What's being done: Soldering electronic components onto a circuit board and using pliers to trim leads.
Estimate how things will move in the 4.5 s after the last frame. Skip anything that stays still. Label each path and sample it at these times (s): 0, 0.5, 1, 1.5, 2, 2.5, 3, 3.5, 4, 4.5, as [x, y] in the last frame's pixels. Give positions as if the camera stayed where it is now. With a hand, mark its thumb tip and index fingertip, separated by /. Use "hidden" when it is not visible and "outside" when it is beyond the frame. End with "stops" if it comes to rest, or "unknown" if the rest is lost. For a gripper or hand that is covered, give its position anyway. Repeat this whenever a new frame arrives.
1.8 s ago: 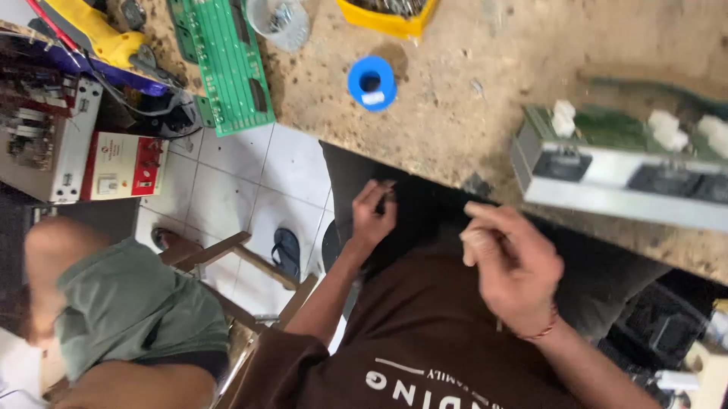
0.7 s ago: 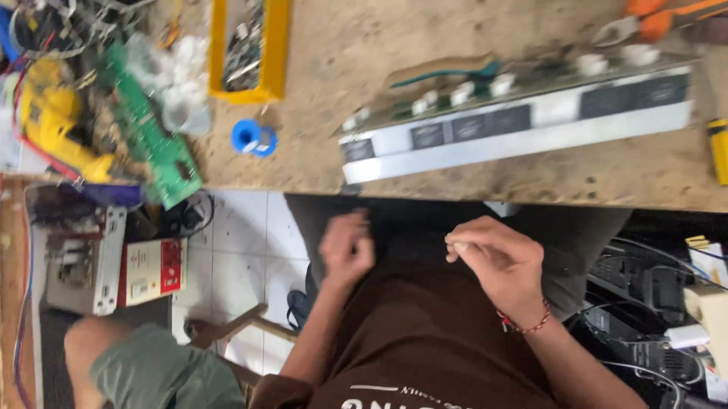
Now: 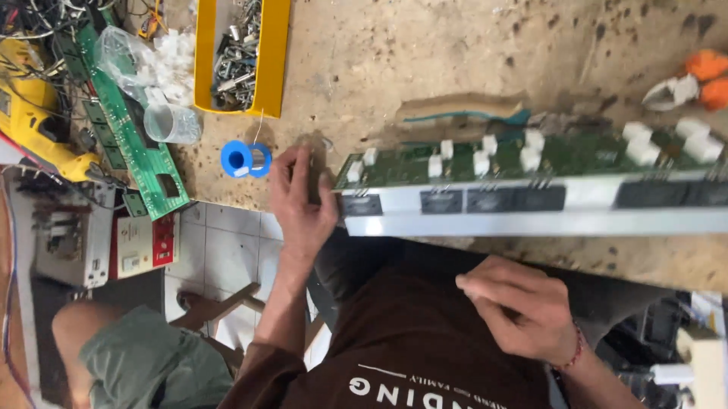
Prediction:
tiny wire-leaded component: [457, 279] [377, 304] [430, 324] [426, 261] [420, 165] [415, 160] [427, 165] stops
left hand: [321, 173]/[308, 146] [313, 184]/[296, 166] [303, 191]/[291, 175] [296, 188]/[283, 164] [294, 169]/[282, 149] [298, 165]/[283, 141] [297, 163]/[281, 137] [296, 163]/[281, 138] [297, 165]/[282, 142] [299, 169]/[283, 146]
right hand: [471, 288]/[461, 283] [382, 311]/[379, 302] [445, 322]/[442, 320] [521, 260]/[522, 273] [429, 166]/[416, 155] [422, 164]/[411, 157] [436, 168]/[421, 166] [435, 172]/[421, 172] [434, 170]/[420, 167] [430, 165]/[422, 164]

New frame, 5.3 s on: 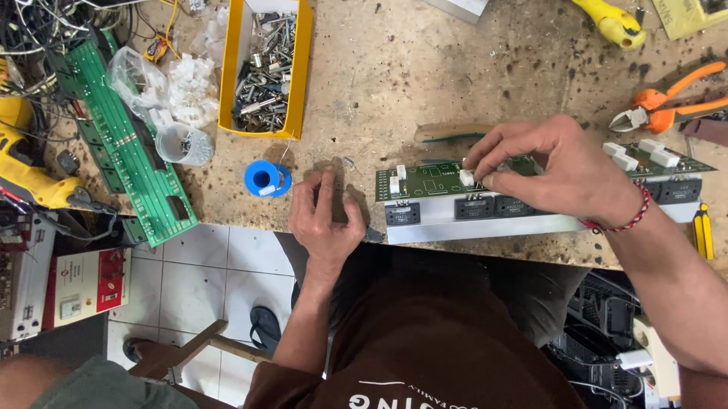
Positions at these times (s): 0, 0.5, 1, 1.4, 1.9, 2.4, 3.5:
left hand: [343, 192]/[333, 170] [345, 194]/[334, 170] [375, 209]/[382, 176] [482, 205]/[474, 154] [473, 200]/[482, 165] [467, 228]/[493, 218] [483, 239]/[489, 210]
right hand: [485, 181]/[472, 181] [484, 185]/[471, 185] [494, 181]/[476, 186] [503, 183]/[477, 188] stops

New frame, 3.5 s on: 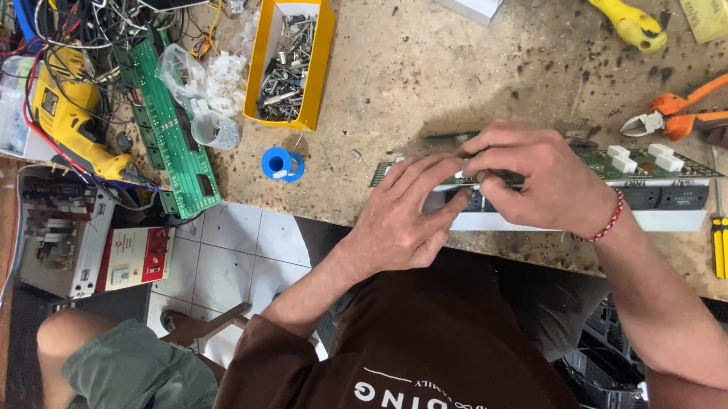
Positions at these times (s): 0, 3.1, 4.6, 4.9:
green circuit board on aluminium heatsink: [544, 191] [551, 191] [525, 185] [531, 186]
blue-handled flush cutters: hidden [635, 186] [551, 171] [533, 154]
left hand: [449, 222]/[464, 197] [444, 208]/[465, 193] [442, 194]/[454, 182] [437, 193]/[449, 181]
right hand: [484, 172]/[462, 170] [578, 221]/[582, 177] [529, 194]/[575, 186] [516, 184]/[560, 174]

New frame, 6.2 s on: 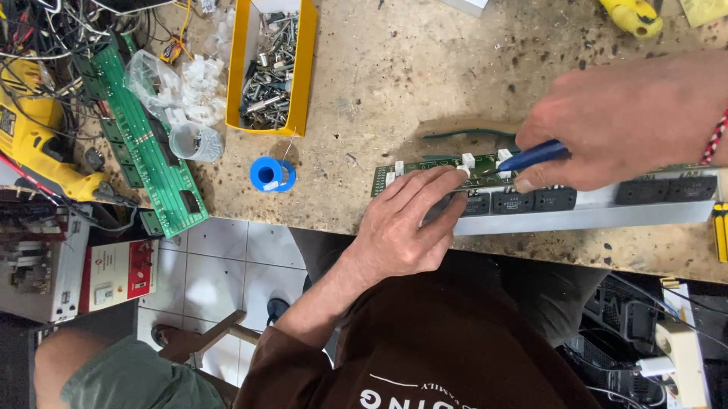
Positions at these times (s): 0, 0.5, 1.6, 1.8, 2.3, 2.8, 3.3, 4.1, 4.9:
green circuit board on aluminium heatsink: [548, 193] [555, 193] [566, 196] [566, 197] [561, 201] [565, 199] [567, 207] stops
blue-handled flush cutters: [530, 157] [530, 158] [535, 162] [544, 158] [568, 163] [579, 241] [600, 283] [588, 284] [548, 242]
left hand: [442, 211]/[460, 201] [448, 211]/[461, 204] [446, 206]/[477, 177] [449, 211]/[480, 180] [452, 202]/[493, 186] [461, 191]/[498, 192] [444, 183]/[493, 197] [447, 188]/[484, 200] [438, 184]/[484, 199]
right hand: [517, 188]/[532, 150] [521, 188]/[575, 169] [530, 189]/[575, 167] [540, 184]/[576, 164] [559, 188]/[585, 170] [568, 267]/[603, 243] [572, 297]/[601, 282] [562, 300]/[592, 287] [534, 261]/[584, 266]

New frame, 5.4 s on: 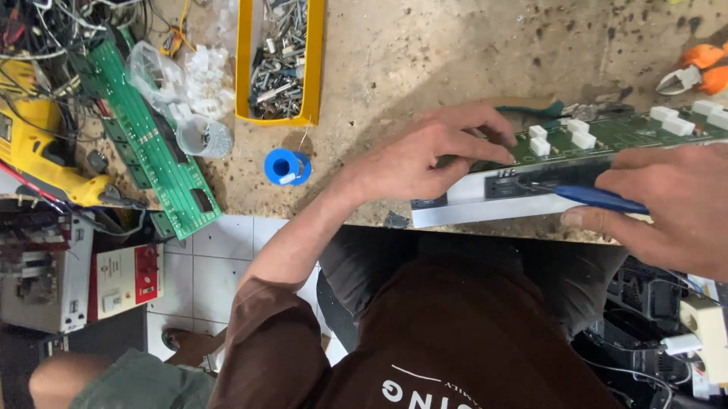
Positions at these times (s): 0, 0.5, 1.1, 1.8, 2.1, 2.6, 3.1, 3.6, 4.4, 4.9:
green circuit board on aluminium heatsink: [580, 165] [594, 175] [607, 177] [616, 176] stops
blue-handled flush cutters: [591, 197] [592, 182] [573, 170] [577, 171] [574, 173] [564, 186] [570, 186] [565, 189] [581, 179] [566, 197]
left hand: [469, 154]/[514, 164] [477, 154]/[525, 168] [489, 153]/[537, 165] [492, 152]/[541, 163] [493, 152]/[542, 164] stops
right hand: [571, 220]/[610, 208] [565, 206]/[628, 217] [553, 193]/[643, 206] [559, 196]/[638, 205] [558, 199]/[624, 206] [557, 210]/[638, 241] [557, 209]/[612, 221] [559, 214]/[617, 227] [562, 201]/[637, 227] [553, 221]/[619, 250]

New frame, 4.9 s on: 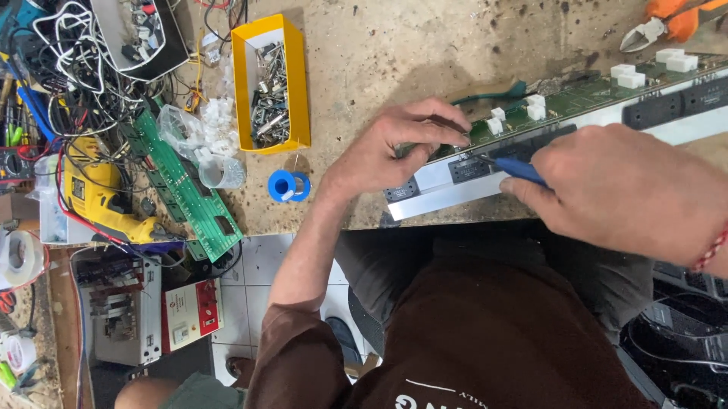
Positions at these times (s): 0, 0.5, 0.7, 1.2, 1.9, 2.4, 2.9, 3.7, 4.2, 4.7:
green circuit board on aluminium heatsink: [544, 139] [542, 139] [542, 139] [541, 138] [540, 139] [542, 141] [545, 140] [547, 142] [551, 138] [565, 124]
blue-handled flush cutters: [514, 168] [506, 171] [507, 169] [502, 173] [518, 153] [516, 150] [516, 151] [509, 163] [589, 193] [648, 216]
left hand: [432, 141]/[470, 145] [432, 142]/[468, 145] [431, 143]/[469, 146] [434, 142]/[468, 145] [435, 140]/[468, 147] [435, 141]/[470, 146] [433, 142]/[471, 146] [430, 146]/[471, 149] [432, 150]/[475, 146] [433, 139]/[484, 134]
right hand: [506, 192]/[577, 211] [510, 190]/[567, 190] [510, 189]/[576, 188] [505, 192]/[567, 196] [516, 177]/[601, 171] [512, 174]/[589, 169] [513, 172]/[591, 170] [516, 183]/[591, 186] unknown

